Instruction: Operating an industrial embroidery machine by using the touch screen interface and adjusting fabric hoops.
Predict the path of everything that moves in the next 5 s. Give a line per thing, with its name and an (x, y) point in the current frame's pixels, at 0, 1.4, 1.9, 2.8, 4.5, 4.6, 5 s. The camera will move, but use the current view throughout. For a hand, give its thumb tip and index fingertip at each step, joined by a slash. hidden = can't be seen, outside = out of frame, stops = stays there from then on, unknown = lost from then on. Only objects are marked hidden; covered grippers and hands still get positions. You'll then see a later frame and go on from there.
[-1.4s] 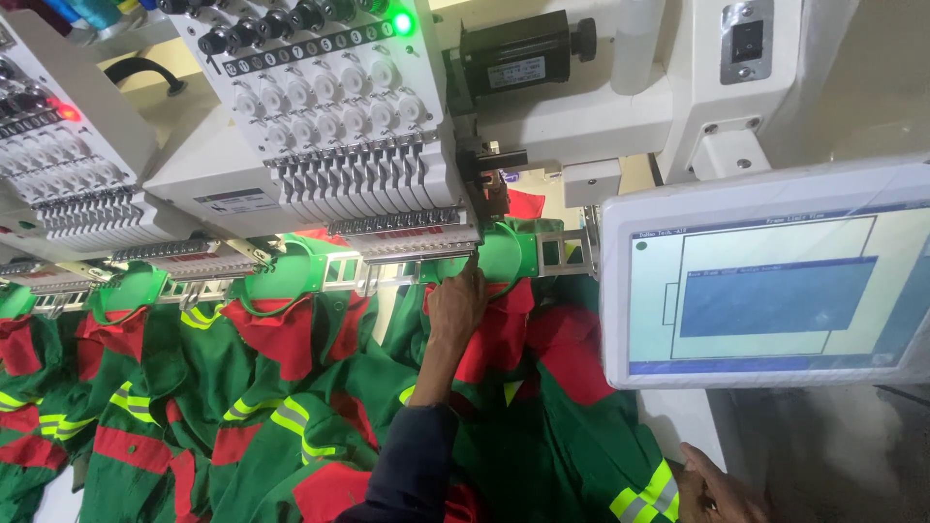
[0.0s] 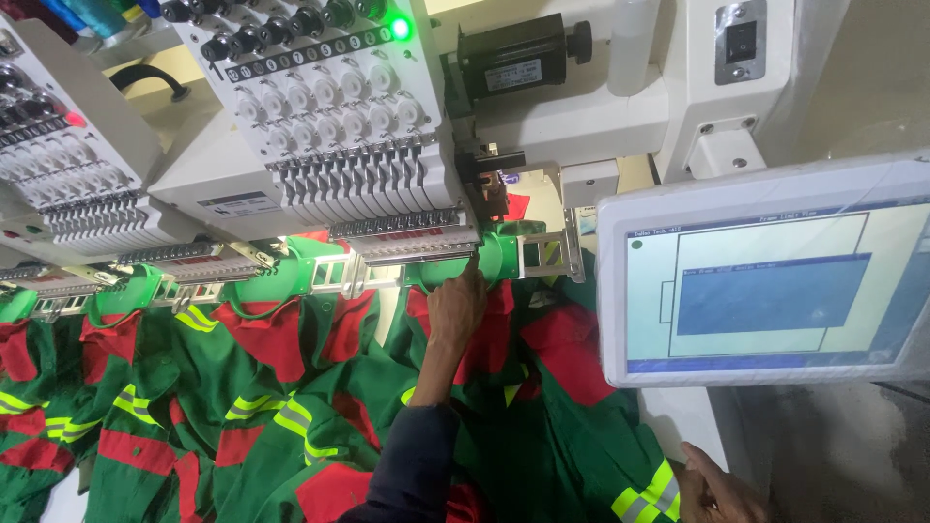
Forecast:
left hand: (478, 277)/(475, 253) (479, 277)/(476, 255) (480, 278)/(477, 255) (479, 281)/(478, 257) (484, 280)/(479, 275) (482, 281)/(478, 264) (480, 284)/(476, 256)
right hand: (697, 463)/(688, 449) (703, 464)/(685, 448) (697, 459)/(688, 448) (859, 373)/(838, 341) unknown

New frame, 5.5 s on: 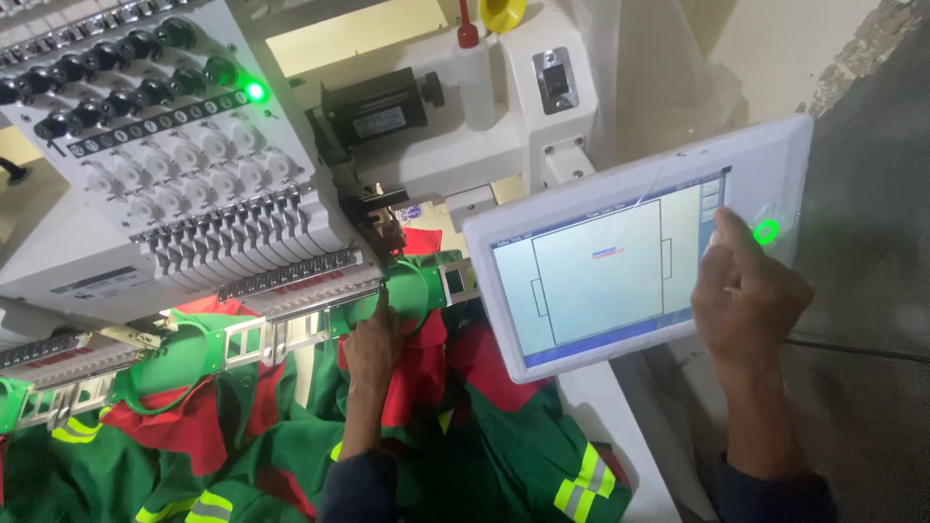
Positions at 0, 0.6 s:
right hand: (729, 235)/(720, 216) (695, 303)/(681, 284)

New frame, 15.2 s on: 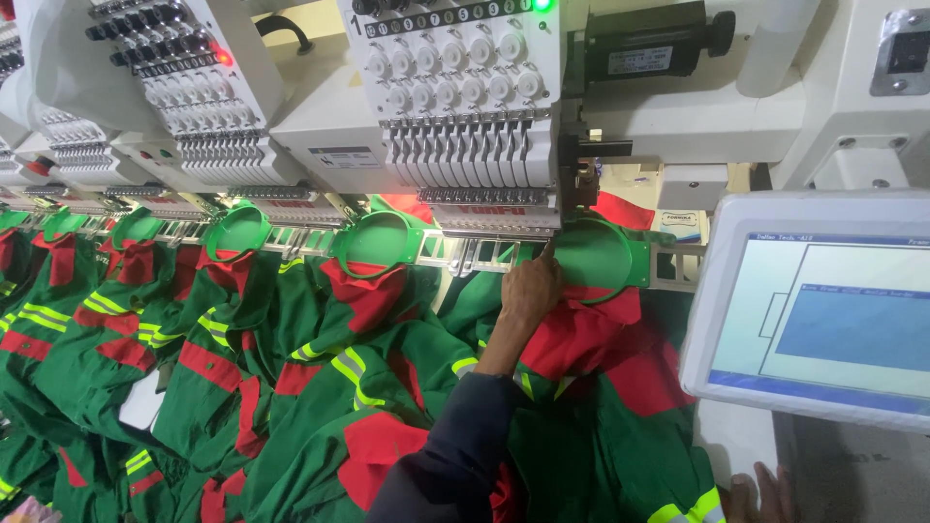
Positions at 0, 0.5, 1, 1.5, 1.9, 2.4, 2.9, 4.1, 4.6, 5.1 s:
right hand: (728, 492)/(739, 482) (717, 484)/(741, 483) (739, 481)/(745, 476) (733, 483)/(737, 481) (730, 482)/(739, 484) (722, 490)/(741, 486) (724, 490)/(739, 485) (738, 481)/(755, 471) stops

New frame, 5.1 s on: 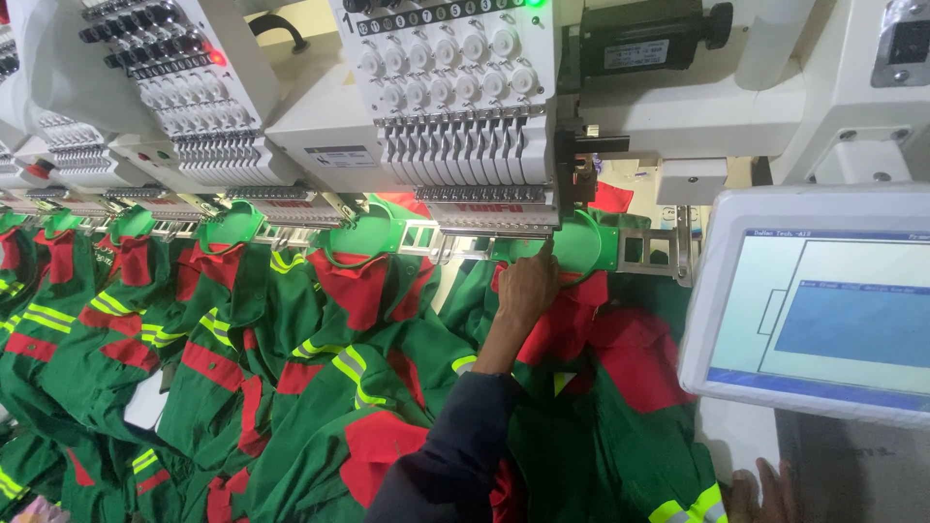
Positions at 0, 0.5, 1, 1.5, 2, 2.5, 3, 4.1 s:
right hand: (741, 477)/(759, 464) (730, 477)/(743, 484) (741, 477)/(759, 465) (741, 479)/(754, 469) (723, 479)/(742, 487) (720, 483)/(744, 481) (717, 479)/(741, 482) (744, 479)/(759, 467)

